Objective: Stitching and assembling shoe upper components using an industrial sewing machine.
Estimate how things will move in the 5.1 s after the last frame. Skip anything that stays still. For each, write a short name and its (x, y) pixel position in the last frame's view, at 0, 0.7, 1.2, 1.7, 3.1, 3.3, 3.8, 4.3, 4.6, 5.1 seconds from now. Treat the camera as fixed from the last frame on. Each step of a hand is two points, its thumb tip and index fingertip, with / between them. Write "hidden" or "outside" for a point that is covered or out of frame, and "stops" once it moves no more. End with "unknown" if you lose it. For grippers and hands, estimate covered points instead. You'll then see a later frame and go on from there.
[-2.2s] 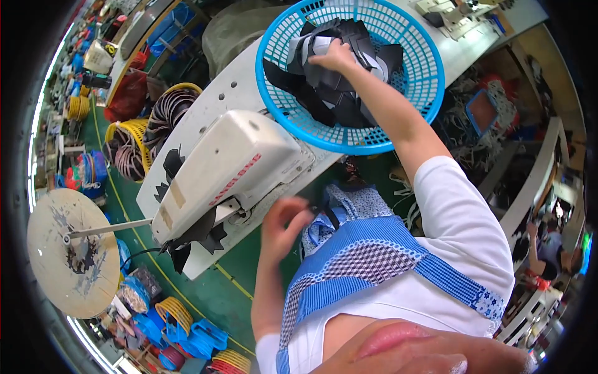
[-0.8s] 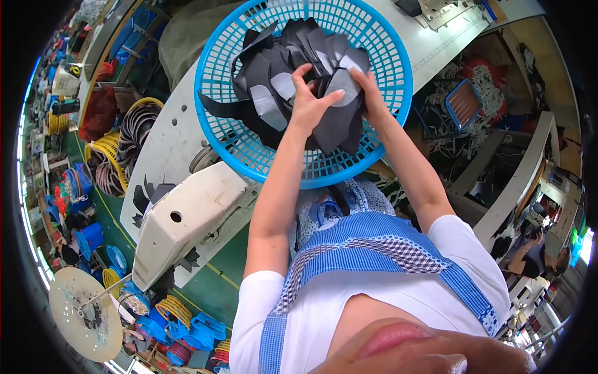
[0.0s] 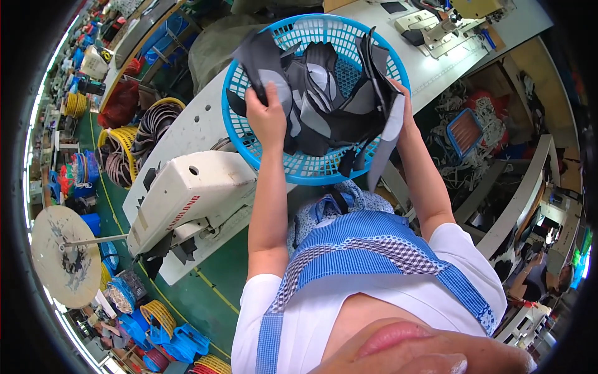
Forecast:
stack of black and grey shoe uppers: (378, 103) (295, 105) (286, 113) (265, 113) (248, 261) (242, 277) (207, 296) (177, 304) (180, 291) (177, 287)
black and grey shoe upper: hidden hidden hidden hidden hidden hidden hidden (164, 287) (162, 261) (164, 257)
left hand: (275, 83)/(269, 86) (269, 89)/(296, 85) (277, 105)/(285, 104) (231, 111)/(238, 101) (244, 287)/(247, 243) (241, 301)/(236, 264) (206, 310)/(195, 285) (160, 298)/(159, 283) (151, 274)/(158, 268) (151, 271)/(153, 261)
right hand: (386, 78)/(374, 76) (293, 74)/(295, 61) (335, 120)/(317, 98) (393, 104)/(381, 95) (285, 264)/(237, 233) (268, 278)/(230, 254) (218, 293)/(206, 272) (183, 272)/(182, 264) (180, 238)/(181, 229) (185, 225)/(181, 216)

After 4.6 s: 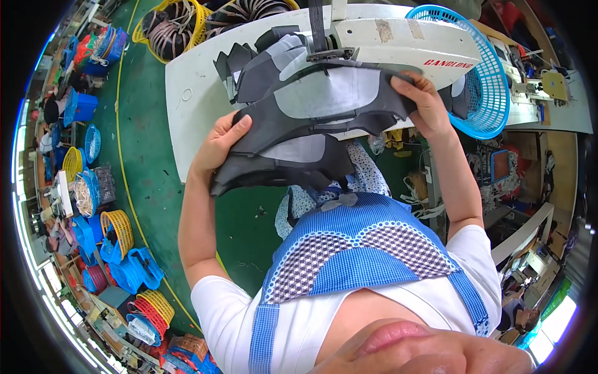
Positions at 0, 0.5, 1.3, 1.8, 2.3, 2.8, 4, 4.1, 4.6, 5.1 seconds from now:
stack of black and grey shoe uppers: (290, 164) (285, 157) (291, 195) (295, 150) (309, 175) (297, 153) (291, 154) (287, 148) (303, 168) (306, 175)
black and grey shoe upper: (325, 96) (320, 95) (321, 80) hidden hidden hidden hidden hidden hidden hidden
black and grey shoe upper: hidden hidden (335, 132) (320, 80) (320, 77) hidden hidden hidden hidden hidden
black and grey shoe upper: hidden hidden hidden hidden hidden hidden (325, 89) (324, 83) (322, 74) (322, 74)
left hand: (252, 117)/(265, 116) (248, 114)/(259, 104) (247, 163)/(243, 140) (245, 115)/(259, 103) (279, 177)/(289, 133) (256, 112)/(262, 105) (249, 103)/(263, 102) (245, 101)/(260, 98) (278, 175)/(290, 127) (275, 198)/(288, 156)
right hand: (393, 82)/(386, 77) (388, 78)/(380, 68) (411, 121)/(411, 115) (398, 75)/(388, 72) (379, 145)/(377, 126) (391, 79)/(386, 82) (390, 83)/(382, 81) (391, 79)/(382, 75) (375, 149)/(368, 128) (406, 139)/(406, 123)

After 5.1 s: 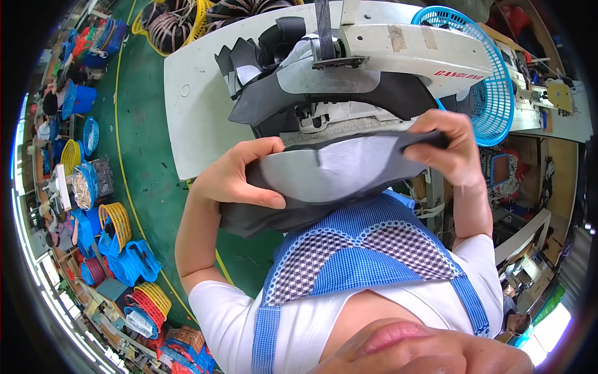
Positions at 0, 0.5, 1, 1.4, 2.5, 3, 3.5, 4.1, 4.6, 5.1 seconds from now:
stack of black and grey shoe uppers: (308, 187) (286, 159) (308, 183) (299, 179) (307, 171) (301, 182) (294, 157) (299, 188) (289, 153) (290, 137)
left hand: (277, 207)/(291, 165) (254, 108)/(265, 108) (276, 196)/(296, 136) (281, 158)/(297, 136) (265, 170)/(277, 130) (251, 154)/(252, 140) (253, 114)/(268, 115) (261, 175)/(259, 138) (258, 103)/(267, 105) (252, 94)/(268, 97)
right hand: (412, 154)/(413, 138) (399, 83)/(391, 76) (384, 158)/(389, 147) (410, 105)/(409, 97) (377, 171)/(373, 149) (411, 185)/(407, 166) (401, 86)/(391, 80) (398, 160)/(400, 141) (399, 80)/(391, 76) (390, 96)/(376, 78)

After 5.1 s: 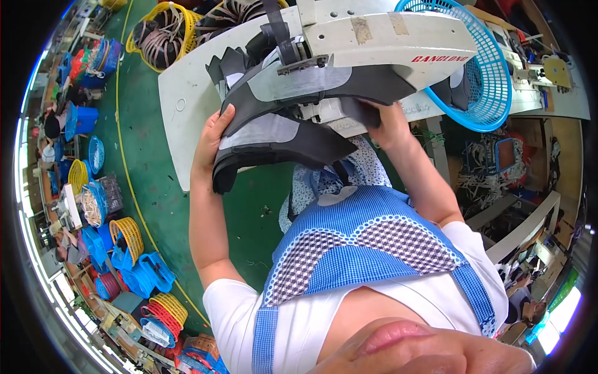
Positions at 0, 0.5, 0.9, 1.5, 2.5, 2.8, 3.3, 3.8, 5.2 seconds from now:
stack of black and grey shoe uppers: (276, 142) (269, 180) (309, 196) (264, 156) (270, 169) (282, 183) (256, 163) (263, 148) (314, 144)
left hand: (234, 106)/(251, 106) (243, 168)/(249, 136) (295, 191)/(288, 168) (248, 109)/(256, 109) (254, 172)/(256, 149) (273, 177)/(274, 160) (246, 120)/(245, 123) (236, 116)/(243, 110) (264, 149)/(262, 114)
right hand: (371, 90)/(357, 73) (376, 69)/(357, 57) (374, 172)/(370, 155) (377, 74)/(368, 63) (370, 80)/(359, 67) (416, 113)/(374, 116) (390, 87)/(382, 80) (390, 69)/(376, 64) (386, 127)/(376, 112)

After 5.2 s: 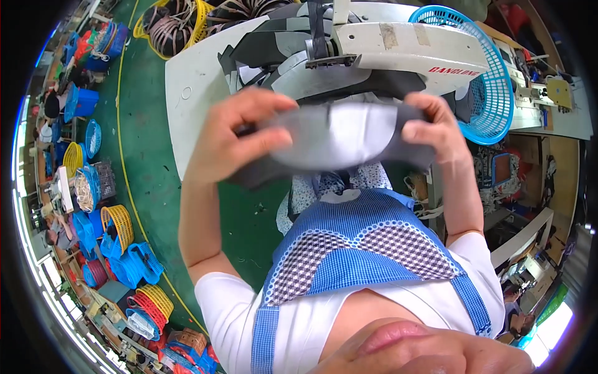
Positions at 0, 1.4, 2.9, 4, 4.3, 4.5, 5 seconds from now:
stack of black and grey shoe uppers: (336, 138) (314, 109) (312, 33) stops
bundle of black and grey shoe uppers: hidden (452, 72) (458, 69) (475, 81) (493, 77) (461, 76) (464, 72)
left hand: (281, 140)/(281, 106) (248, 45)/(238, 39) (453, 76)/(444, 69) (427, 59)/(432, 65) (445, 51)/(442, 48) (441, 45)/(437, 46) (460, 67)/(449, 64)
right hand: (401, 130)/(390, 115) (348, 76)/(350, 73) (457, 87)/(457, 78) (480, 91)/(477, 86) (497, 87)/(491, 79) (464, 83)/(462, 82) (479, 84)/(469, 85)

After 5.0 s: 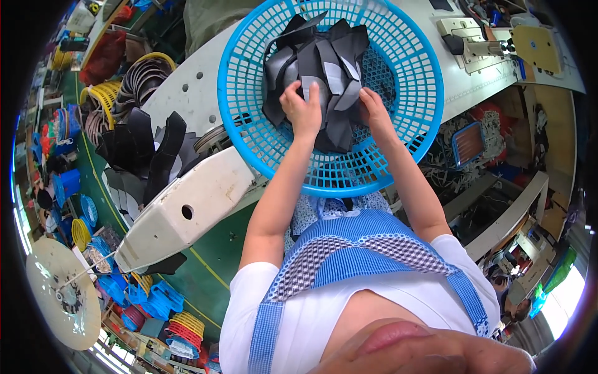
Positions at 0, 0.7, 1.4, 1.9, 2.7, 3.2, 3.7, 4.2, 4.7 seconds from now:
bundle of black and grey shoe uppers: (332, 86) (329, 81) (362, 88) (357, 84) (352, 76) (377, 75) (320, 124) (300, 227) (296, 257)
left hand: (319, 83)/(306, 83) (275, 68)/(270, 67) (369, 110)/(357, 81) (339, 91)/(325, 88) (295, 107)/(286, 94) (333, 101)/(319, 81) (326, 181)/(290, 113) (276, 258)/(272, 186) (278, 293)/(280, 233)
right hand: (365, 90)/(360, 88) (339, 75)/(337, 75) (387, 79)/(370, 77) (373, 80)/(364, 74) (355, 75)/(364, 63) (390, 105)/(386, 66) (341, 132)/(334, 93) (346, 233)/(327, 204) (295, 212)/(286, 201)

